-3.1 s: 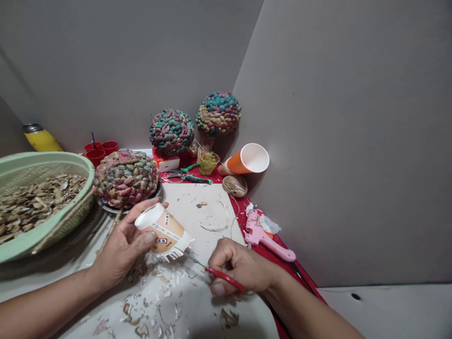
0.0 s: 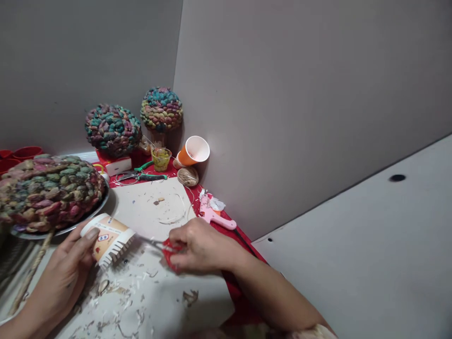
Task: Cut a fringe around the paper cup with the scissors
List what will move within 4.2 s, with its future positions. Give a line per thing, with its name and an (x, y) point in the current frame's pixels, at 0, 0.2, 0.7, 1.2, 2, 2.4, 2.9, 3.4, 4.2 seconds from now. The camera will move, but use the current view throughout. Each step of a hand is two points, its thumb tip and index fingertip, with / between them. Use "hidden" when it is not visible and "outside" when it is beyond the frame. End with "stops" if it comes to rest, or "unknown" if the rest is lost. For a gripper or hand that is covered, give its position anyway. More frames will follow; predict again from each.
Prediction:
printed paper cup with fringed rim: (109, 240) (110, 244) (130, 308) outside (124, 303) (125, 302) (127, 298) stops
red-handled scissors: (165, 248) (170, 238) (163, 275) outside (134, 314) stops
pink hot glue gun: (211, 214) (211, 214) (211, 214) (211, 214) (229, 206) (230, 207) (225, 214) (222, 215) (222, 216)
left hand: (110, 231)/(105, 216) (105, 233)/(107, 217) (131, 288)/(147, 253) (123, 332)/(145, 276) (129, 281)/(134, 270) (129, 277)/(147, 266) (131, 276)/(146, 262) (128, 276)/(145, 269) (129, 281)/(145, 267)
right hand: (169, 262)/(180, 256) (179, 247)/(185, 238) (154, 284)/(156, 279) (166, 336)/(160, 305) (230, 221)/(227, 207) (236, 221)/(240, 217) (232, 236)/(234, 221) (228, 240)/(229, 219) (229, 244)/(226, 219)

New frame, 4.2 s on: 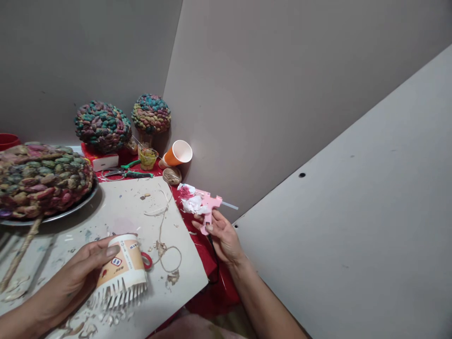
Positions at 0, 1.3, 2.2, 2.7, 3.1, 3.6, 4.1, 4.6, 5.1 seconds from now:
printed paper cup with fringed rim: (122, 267) (122, 267) (123, 265) (114, 257) (112, 269) (107, 242) (103, 237) (97, 241) (97, 232)
red-handled scissors: (144, 259) (144, 259) (144, 259) (144, 259) (135, 266) (144, 228) (129, 224) (120, 221) (130, 231)
pink hot glue gun: (203, 204) (204, 207) (189, 208) (188, 214) stops
left hand: (128, 251)/(139, 245) (126, 248)/(141, 245) (126, 246)/(138, 241) (107, 237)/(118, 232) (107, 248)/(125, 235) (93, 226)/(107, 215) (102, 219)/(104, 211) (95, 213)/(109, 217) (86, 211)/(98, 210)
right hand: (207, 226)/(205, 208) (207, 228)/(207, 210) (199, 220)/(192, 207) (183, 238)/(174, 230) (143, 264)/(144, 269) (148, 239)/(153, 243) (115, 260)/(137, 253) (123, 252)/(145, 255) (136, 269)/(159, 261)

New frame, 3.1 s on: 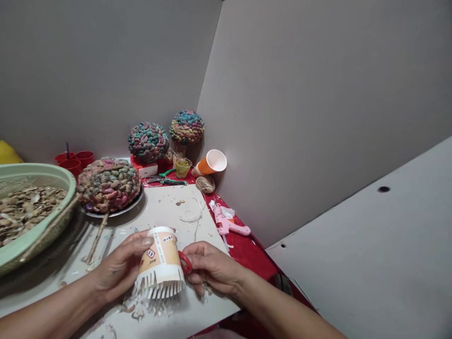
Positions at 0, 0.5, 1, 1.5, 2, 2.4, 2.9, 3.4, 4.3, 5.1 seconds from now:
printed paper cup with fringed rim: (161, 260) (155, 237) (151, 233) (146, 236) (146, 228) (150, 224) (148, 226) (155, 229) (147, 217) (149, 220)
red-handled scissors: (183, 260) (189, 228) (178, 221) (169, 217) (175, 227) (175, 247) (177, 243) (176, 243) (176, 238) (174, 236)
left hand: (158, 241)/(169, 233) (146, 222)/(155, 214) (150, 217)/(150, 211) (144, 212)/(153, 217) (138, 210)/(145, 209) (139, 211)/(143, 211) (133, 211)/(142, 206) (148, 215)/(148, 208) (140, 211)/(142, 204) (142, 212)/(143, 205)
right hand: (184, 262)/(183, 268) (188, 240)/(192, 246) (163, 253)/(178, 252) (170, 247)/(185, 256) (179, 265)/(198, 263) (197, 275)/(203, 264) (195, 275)/(203, 259) (183, 280)/(200, 260) (186, 274)/(203, 258) (177, 272)/(201, 259)

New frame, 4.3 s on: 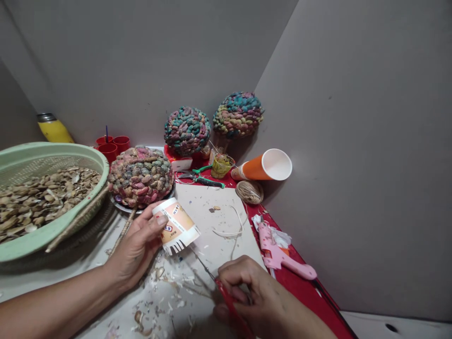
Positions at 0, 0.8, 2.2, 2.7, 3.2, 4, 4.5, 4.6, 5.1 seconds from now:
printed paper cup with fringed rim: (176, 226) (178, 229) (178, 230) (178, 232) (176, 230) (173, 231) (174, 234) (173, 233) (164, 231)
red-handled scissors: (219, 283) (219, 283) (218, 281) (218, 283) (220, 282) (220, 281) (222, 282) (224, 285) (208, 282)
left hand: (168, 217)/(171, 207) (171, 219)/(172, 207) (173, 220)/(173, 208) (174, 221)/(172, 206) (172, 223)/(170, 203) (171, 226)/(166, 201) (172, 223)/(169, 205) (171, 221)/(169, 205) (170, 214)/(172, 214)
right hand: (218, 316)/(247, 305) (207, 312)/(243, 304) (204, 316)/(243, 307) (206, 318)/(243, 309) (221, 307)/(238, 317) (224, 303)/(244, 315) (229, 306)/(246, 315) (232, 309)/(247, 322) (211, 288)/(224, 298)

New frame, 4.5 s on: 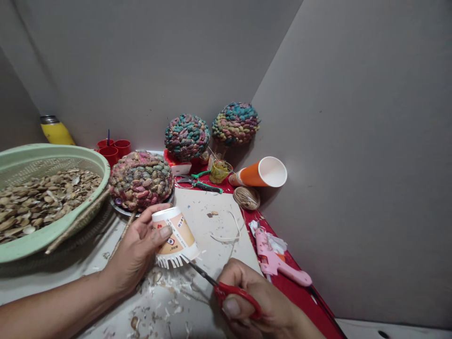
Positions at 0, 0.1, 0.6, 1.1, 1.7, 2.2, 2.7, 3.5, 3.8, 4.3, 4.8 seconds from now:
printed paper cup with fringed rim: (174, 237) (172, 236) (164, 235) (167, 240) (169, 241) (170, 240) (171, 241) (172, 242) (170, 238) (167, 232) (169, 232)
red-handled scissors: (220, 286) (222, 290) (206, 287) (203, 283) (202, 286) (202, 286) (203, 282) (203, 284) (206, 283) (216, 294) (218, 292)
left hand: (172, 227)/(169, 209) (171, 225)/(169, 209) (170, 218)/(172, 218) (178, 225)/(179, 221) (180, 226)/(182, 224) (178, 225)/(177, 229) (180, 227)/(177, 230) (179, 227)/(181, 225) (175, 223)/(176, 223) (164, 217)/(165, 203) (164, 218)/(166, 202)
right hand: (226, 310)/(243, 320) (230, 313)/(244, 328) (209, 293)/(221, 304) (206, 290)/(217, 299) (208, 292)/(215, 300) (209, 293)/(217, 301) (210, 291)/(216, 299) (210, 287)/(215, 297) (211, 291)/(222, 304) (207, 333)/(243, 313) (213, 332)/(244, 313)

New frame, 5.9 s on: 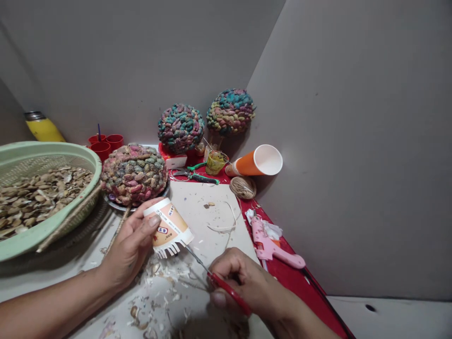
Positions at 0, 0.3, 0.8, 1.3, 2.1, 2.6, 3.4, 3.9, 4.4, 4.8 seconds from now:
left hand: (161, 215)/(164, 199) (161, 215)/(164, 200) (160, 217)/(165, 201) (161, 218)/(167, 208) (167, 222)/(166, 200) (162, 217)/(161, 195) (165, 220)/(166, 204) (168, 220)/(164, 195) (167, 219)/(163, 192) (165, 220)/(163, 189)
right hand: (210, 311)/(237, 302) (210, 306)/(237, 300) (209, 305)/(239, 297) (212, 313)/(241, 299) (199, 320)/(235, 301) (210, 316)/(238, 301) (213, 310)/(243, 298) (216, 301)/(244, 298) stops

